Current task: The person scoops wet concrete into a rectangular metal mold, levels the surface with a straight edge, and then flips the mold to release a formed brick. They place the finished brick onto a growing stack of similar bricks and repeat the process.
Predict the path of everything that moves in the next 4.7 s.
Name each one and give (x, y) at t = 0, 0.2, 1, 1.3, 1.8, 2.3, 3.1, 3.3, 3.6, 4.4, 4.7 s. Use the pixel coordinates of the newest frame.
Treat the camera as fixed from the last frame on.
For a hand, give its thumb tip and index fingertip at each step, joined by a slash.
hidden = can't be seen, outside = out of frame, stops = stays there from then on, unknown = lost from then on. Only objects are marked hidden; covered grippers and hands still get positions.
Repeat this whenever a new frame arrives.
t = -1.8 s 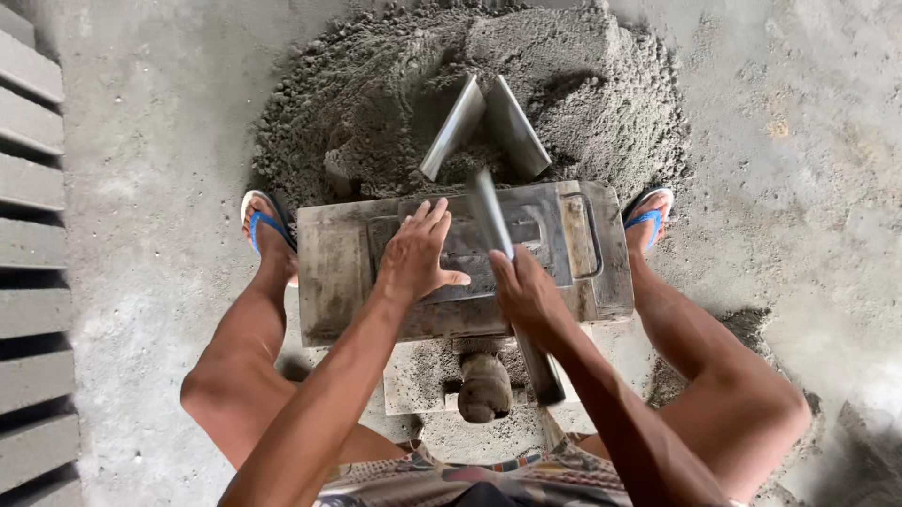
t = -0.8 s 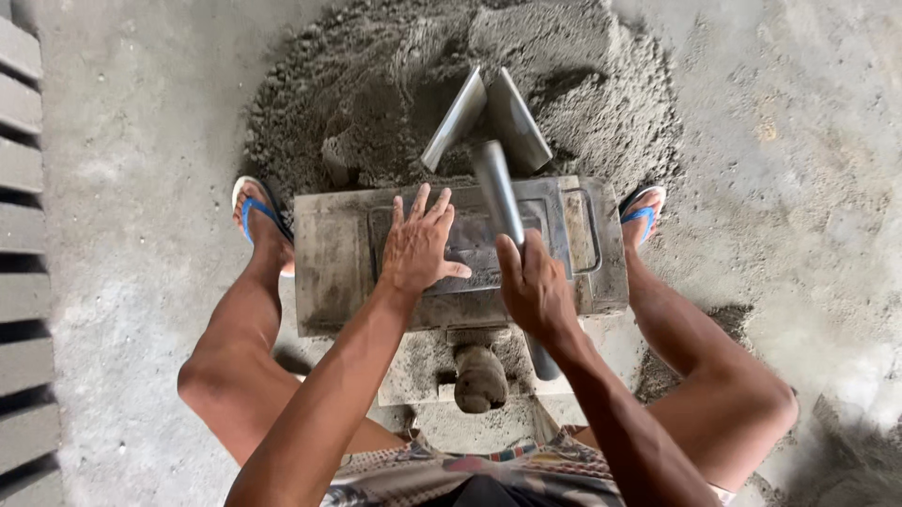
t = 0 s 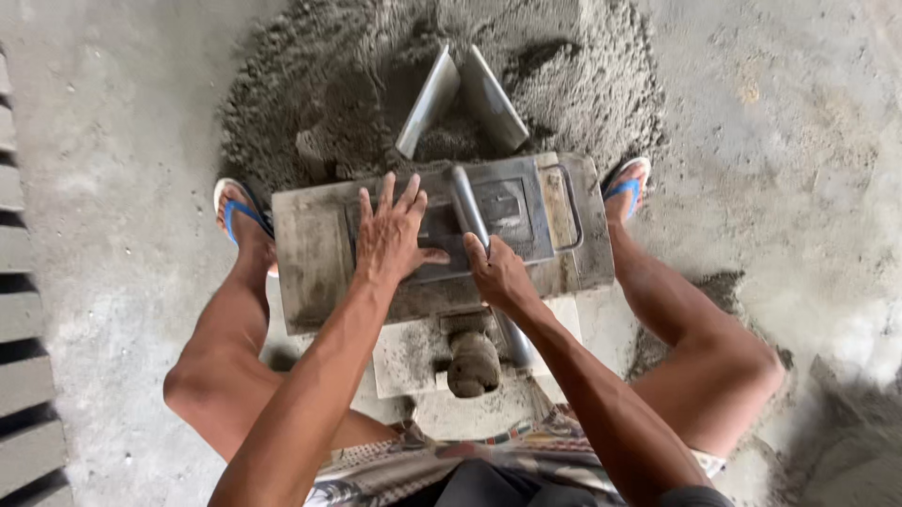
steel pipe: (489, 265) (494, 256) (598, 230) (583, 215) stops
rectangular metal mold with handles: (451, 225) (451, 225) (451, 225) (467, 234) (467, 255) (447, 158) (485, 329) (483, 331) (463, 344) stops
metal press lid with grip: (451, 218) (456, 215) (465, 211) (465, 211) (467, 252) (444, 156) (496, 394) (495, 403) (495, 403) (506, 391) (473, 337)
left hand: (450, 268)/(423, 201) (457, 268)/(424, 202) (369, 198)/(348, 194) (354, 207)/(354, 212) (361, 238)/(371, 248) (357, 136)/(356, 149) (396, 347)/(402, 355) (408, 345)/(414, 354) (404, 348)/(407, 358) (524, 424)/(514, 378) (487, 373)/(466, 332)
right hand: (472, 242)/(478, 272) (472, 244)/(476, 270) (583, 209)/(585, 241) (580, 220)/(598, 219) (550, 198)/(544, 206) (540, 142)/(532, 152) (586, 321)/(574, 337) (572, 333)/(565, 341) (570, 328)/(573, 336) (562, 421)/(565, 383) (523, 357)/(516, 322)

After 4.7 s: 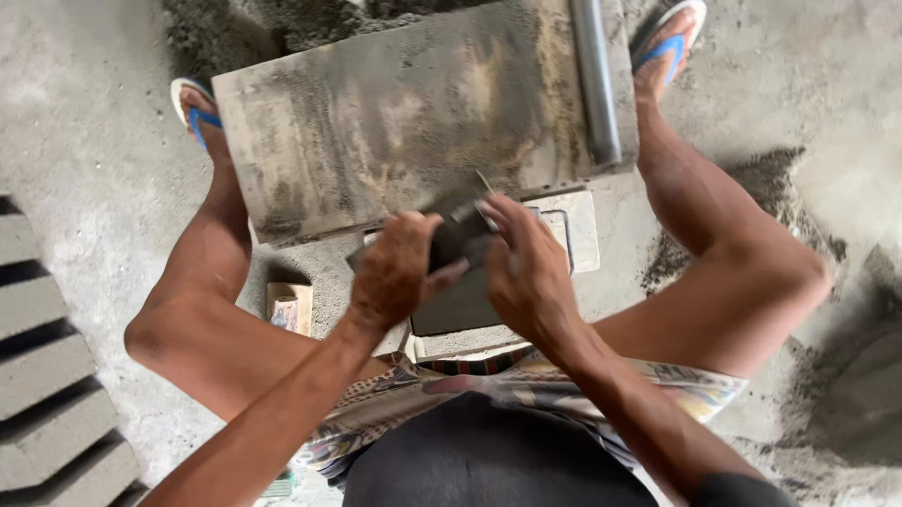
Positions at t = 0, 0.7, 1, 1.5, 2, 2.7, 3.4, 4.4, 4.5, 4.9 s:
metal press lid with grip: (444, 232) (266, 134) (274, 141) stops
concrete brick: (458, 303) (458, 303) (458, 303) (478, 286) outside hidden hidden outside outside outside
left hand: (462, 273)/(434, 226) (291, 151)/(235, 140) (343, 237)/(376, 243) (382, 261)/(406, 274) outside unknown
right hand: (495, 249)/(484, 205) (290, 120)/(261, 84) (576, 195)/(567, 190) (541, 231)/(524, 246) outside unknown

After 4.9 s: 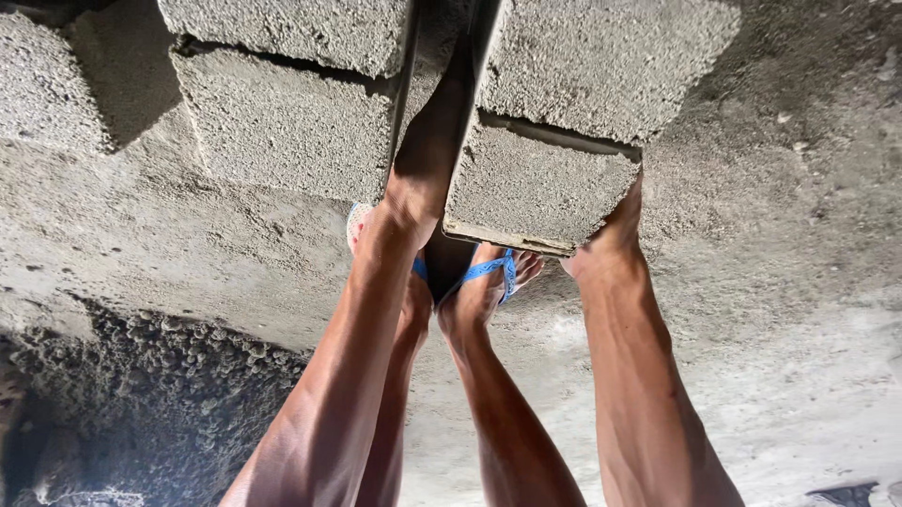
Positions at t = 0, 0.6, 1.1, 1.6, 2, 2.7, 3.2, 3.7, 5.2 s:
concrete brick: (543, 183) (538, 176) (549, 274) (549, 274) (549, 274) hidden hidden hidden hidden
dark rectangular base plate: (505, 239) (514, 236) outside hidden hidden outside outside outside outside
left hand: (471, 98)/(488, 48) (432, 139)/(436, 100) outside unknown
right hand: (613, 162)/(589, 161) (559, 185)/(542, 186) outside unknown

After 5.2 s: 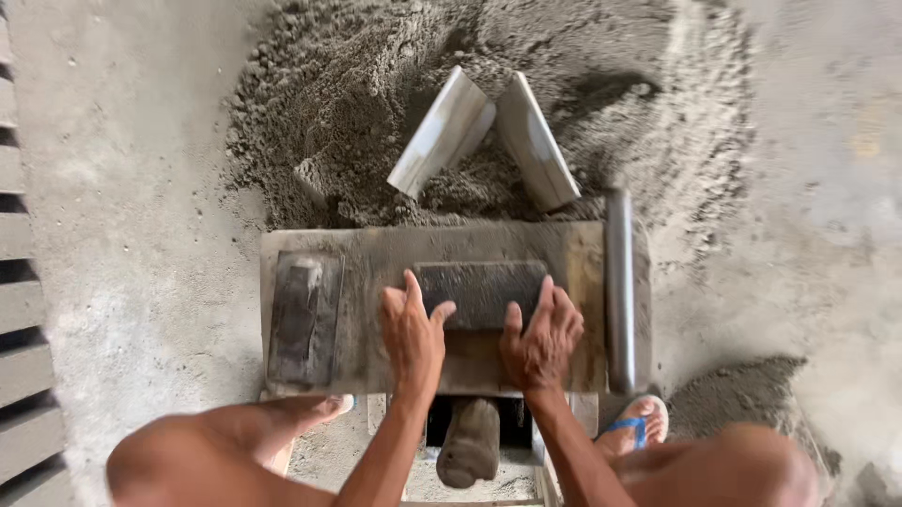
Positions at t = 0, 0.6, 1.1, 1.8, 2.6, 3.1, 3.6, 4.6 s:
rectangular metal mold with handles: (479, 430) (479, 430) (479, 430) (493, 442) (485, 302) stops
flat metal scraper: (441, 131) (441, 131) (441, 131) (441, 131) (441, 131) outside (463, 57) (417, 104)
flat metal scraper: (537, 142) (537, 142) (537, 142) (537, 142) (537, 142) (718, 84) (558, 58) (545, 101)
left hand: (455, 317)/(409, 288) (434, 370)/(422, 377) (405, 407)/(393, 393) (350, 411)/(369, 431) (400, 154)/(389, 149) outside (439, 101)/(439, 96) (416, 149)/(414, 144)
right hand: (514, 320)/(551, 291) (557, 390)/(555, 398) (588, 432)/(582, 393) (641, 409)/(621, 429) (581, 171)/(590, 161) (741, 80)/(736, 89) (562, 80)/(571, 100) (548, 120)/(534, 141)

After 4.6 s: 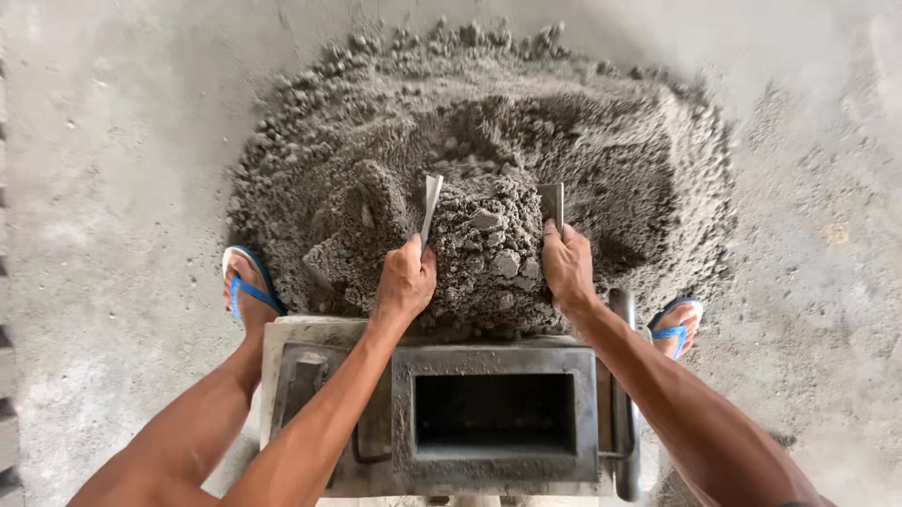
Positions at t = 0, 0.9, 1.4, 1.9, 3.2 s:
flat metal scraper: (430, 214) (476, 300) (488, 408) (433, 212) (430, 362)
flat metal scraper: (551, 211) (587, 313) outside (508, 288) (476, 395)
left hand: (428, 259)/(425, 249) (440, 369)/(438, 349) (441, 440)/(450, 435) (420, 257)/(416, 241) (423, 455)/(411, 416)
right hand: (555, 231)/(540, 249) (630, 367)/(610, 393) outside (545, 300)/(531, 296) (533, 424)/(495, 415)

